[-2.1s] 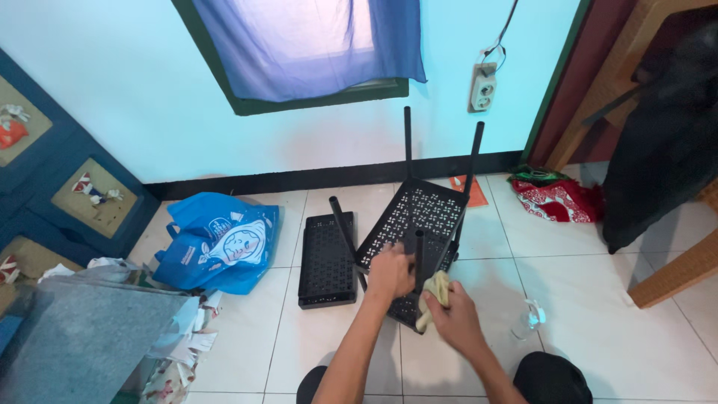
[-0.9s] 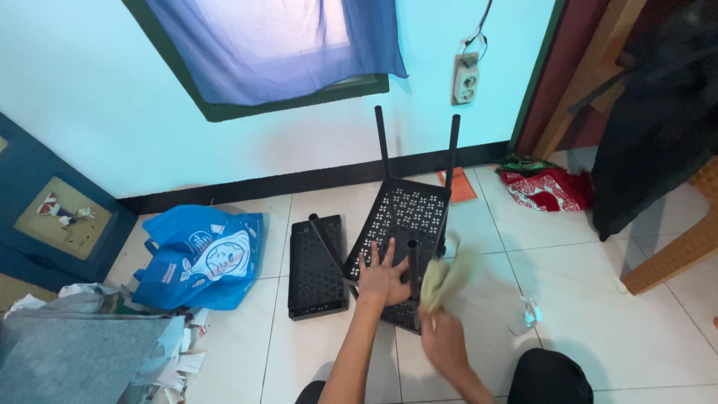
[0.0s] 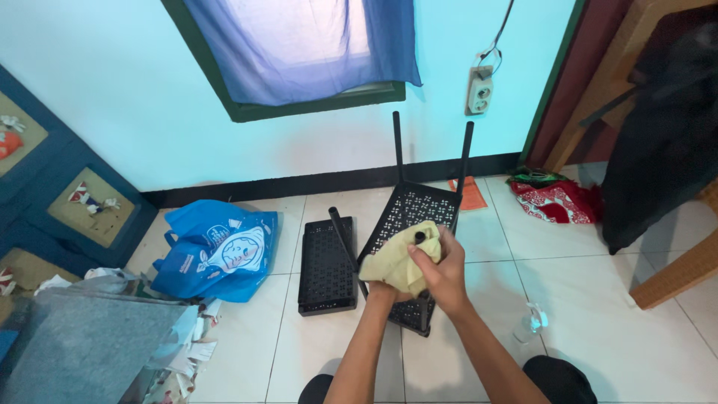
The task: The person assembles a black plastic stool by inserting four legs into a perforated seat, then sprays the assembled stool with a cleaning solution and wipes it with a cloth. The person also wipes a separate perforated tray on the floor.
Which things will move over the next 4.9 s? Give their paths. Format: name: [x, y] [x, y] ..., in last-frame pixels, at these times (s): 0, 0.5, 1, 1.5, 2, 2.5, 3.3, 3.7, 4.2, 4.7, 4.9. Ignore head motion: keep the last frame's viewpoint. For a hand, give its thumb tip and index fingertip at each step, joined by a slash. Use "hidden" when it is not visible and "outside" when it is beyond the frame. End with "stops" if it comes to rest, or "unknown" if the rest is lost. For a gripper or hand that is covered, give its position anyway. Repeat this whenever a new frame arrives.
black plastic rack with four legs: [415, 224] [415, 232] [417, 235] [414, 239] [420, 244] [417, 239] [417, 238] [415, 242] [412, 248] [418, 238] [421, 236]
yellow cleaning cloth: [399, 259] [396, 278] [399, 281] [405, 285] [536, 219] [429, 307] [467, 231] [429, 318] [472, 292] [491, 260] [465, 305]
left hand: [422, 285]/[414, 247] [412, 273]/[414, 249] [414, 270]/[418, 247] [421, 272]/[425, 247] [429, 296]/[428, 262] [421, 294]/[425, 262] [429, 294]/[428, 260] [435, 286]/[428, 258] [407, 306]/[385, 304] [444, 300]/[435, 257] [449, 294]/[436, 253]
right hand: [413, 246]/[417, 237] [413, 259]/[413, 261] [424, 284]/[428, 271] [454, 284]/[444, 279] [519, 220]/[537, 204] [417, 327]/[423, 313] [468, 230]/[462, 238] [425, 322]/[430, 306] [479, 274]/[474, 274] [487, 263]/[484, 269] [463, 312]/[461, 305]

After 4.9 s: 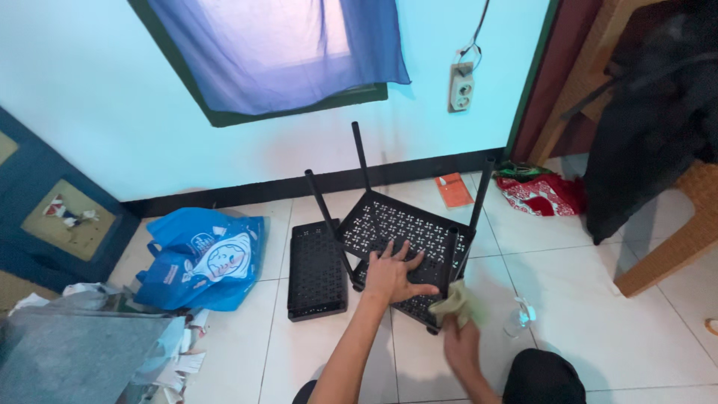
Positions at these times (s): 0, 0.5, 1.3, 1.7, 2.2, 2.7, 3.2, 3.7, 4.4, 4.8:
black plastic rack with four legs: [406, 238] [403, 244] [392, 256] [390, 251] [402, 249] [401, 254] [403, 250] [402, 251] [397, 253] [412, 247]
yellow cleaning cloth: [453, 303] [470, 241] [453, 232] [446, 232] [410, 323] [402, 230] [352, 279] [384, 240] [424, 229] [383, 288]
left hand: [436, 294]/[422, 253] [442, 289]/[431, 258] [392, 325]/[389, 331] [365, 288]/[346, 290] [372, 295]/[352, 293] [371, 298]/[355, 292] [347, 293]/[357, 294] [349, 291]/[356, 294] [348, 288]/[358, 292] [349, 278]/[361, 283]
right hand: [452, 311]/[450, 304] [474, 240]/[467, 250] [447, 235]/[457, 227] [438, 234]/[444, 237] [408, 322]/[413, 328] [397, 250]/[400, 222] [372, 296]/[362, 288] [390, 270]/[389, 247] [440, 230]/[440, 228] [399, 303]/[386, 295]

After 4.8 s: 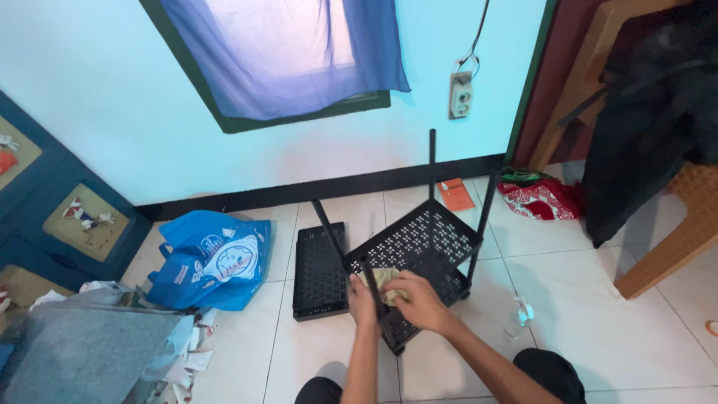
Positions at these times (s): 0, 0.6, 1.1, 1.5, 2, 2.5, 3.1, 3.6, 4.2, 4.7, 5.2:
black plastic rack with four legs: [413, 247] [392, 244] [392, 244] [392, 244] [392, 244] [392, 244] [392, 244] [392, 244] [387, 213] [384, 215] [379, 222]
yellow cleaning cloth: [385, 283] [488, 311] [482, 208] [472, 209] [458, 238] [448, 252] [423, 350] [428, 353] [422, 348] stops
black perforated tray: [321, 269] [321, 269] [321, 269] [321, 269] [321, 269] [321, 269] [321, 269] [309, 264] [316, 273] [312, 289] [275, 271]
black perforated tray holding rods: hidden hidden hidden hidden hidden hidden hidden hidden [311, 265] [305, 301] [305, 301]
left hand: [352, 276]/[363, 282] [445, 277]/[427, 253] [496, 216]/[466, 185] [477, 200]/[468, 194] [447, 230]/[452, 227] [435, 245]/[439, 249] [345, 319]/[346, 317] [329, 301]/[325, 303] [325, 319]/[305, 313] [320, 313]/[313, 316] [313, 330]/[293, 325]
right hand: [399, 297]/[387, 289] [490, 278]/[479, 274] [487, 207]/[483, 194] [483, 231]/[485, 215] [461, 258]/[463, 243] [457, 276]/[461, 259] [426, 353]/[433, 331] [431, 368]/[436, 342] [411, 259]/[396, 247] [410, 270]/[406, 247] [499, 300]/[509, 287]

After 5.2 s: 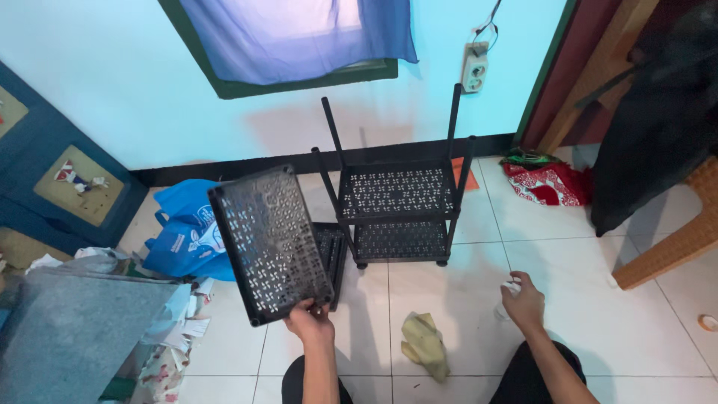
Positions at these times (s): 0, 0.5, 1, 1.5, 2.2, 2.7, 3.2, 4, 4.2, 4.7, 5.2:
clear spray bottle: [508, 299] [527, 301] [502, 281] [472, 282] [445, 291] [478, 273] [508, 275] [440, 296] [443, 274] [539, 220] [458, 266]
black perforated tray: [270, 244] [355, 246] [402, 249] [395, 254] [401, 252] [402, 249] [391, 245] [392, 219] [391, 218] [394, 228] [387, 207]
left hand: [310, 303]/[290, 298] [300, 289]/[309, 278] [328, 268]/[327, 260] [331, 272]/[331, 267] [341, 274]/[343, 264] [342, 272]/[346, 262] [330, 275]/[337, 264] [362, 266]/[352, 251] [362, 267]/[351, 253] [335, 260]/[329, 250] [344, 257]/[338, 230]
right hand: [500, 282]/[511, 270] [526, 278]/[527, 269] [487, 264]/[486, 264] [468, 249]/[459, 247] [442, 268]/[435, 287] [462, 240]/[453, 252] [495, 213]/[491, 234] [424, 268]/[422, 270] [426, 254]/[426, 265] [482, 152]/[493, 183] [391, 208]/[406, 225]

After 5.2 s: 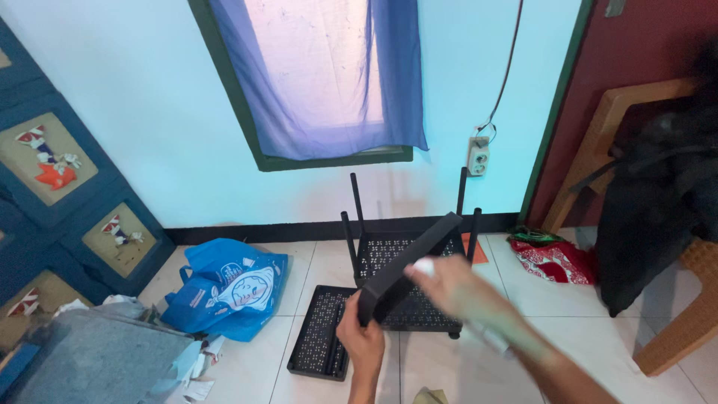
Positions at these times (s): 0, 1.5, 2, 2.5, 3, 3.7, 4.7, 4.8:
yellow cleaning cloth: [431, 396] [431, 396] outside [433, 365] [424, 261] [425, 298] [442, 258] [422, 264]
clear spray bottle: [471, 314] [457, 395] stops
black perforated tray: [409, 267] [388, 279] [406, 259] [399, 254] [398, 255] [403, 265] [396, 286] [396, 278]
left hand: [365, 316]/[361, 289] [362, 326]/[354, 316] [387, 303]/[372, 291] [380, 289]/[371, 278] [381, 292]/[373, 282] [361, 295]/[374, 287] [359, 310]/[367, 298] [350, 314]/[359, 301]
right hand: [411, 270]/[424, 287] outside/[449, 375] outside/[415, 400] [442, 350]/[442, 339] [428, 237]/[424, 230] [393, 312]/[373, 297] [415, 254]/[407, 231] [394, 278]/[382, 260]

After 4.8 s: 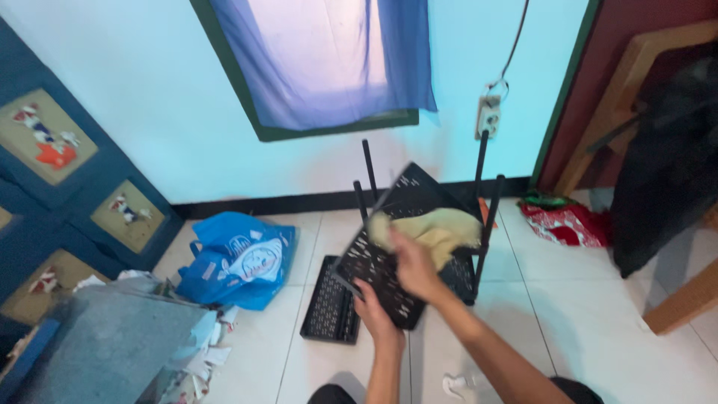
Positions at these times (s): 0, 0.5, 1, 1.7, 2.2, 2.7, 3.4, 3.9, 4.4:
yellow cleaning cloth: [432, 232] [420, 270] [459, 251] [460, 238] [432, 270] [453, 266] [412, 273] [450, 237] [465, 232]
black perforated tray: [404, 247] [423, 264] [431, 277] [427, 275] [430, 263] [409, 255] [401, 260] [409, 272] [411, 280]
left hand: [358, 284]/[367, 271] [349, 297]/[373, 283] [366, 295]/[383, 286] [359, 293]/[380, 281] [367, 288]/[384, 279] [335, 289]/[363, 271] [345, 285]/[359, 276] [375, 297]/[374, 282] [370, 313]/[368, 300]
right hand: [401, 247]/[389, 230] [391, 322]/[372, 293] [425, 268]/[413, 255] [433, 257]/[429, 233] [393, 310]/[380, 293] [430, 298]/[427, 296] [391, 319]/[387, 318] [425, 253]/[419, 235] [449, 240]/[445, 238]

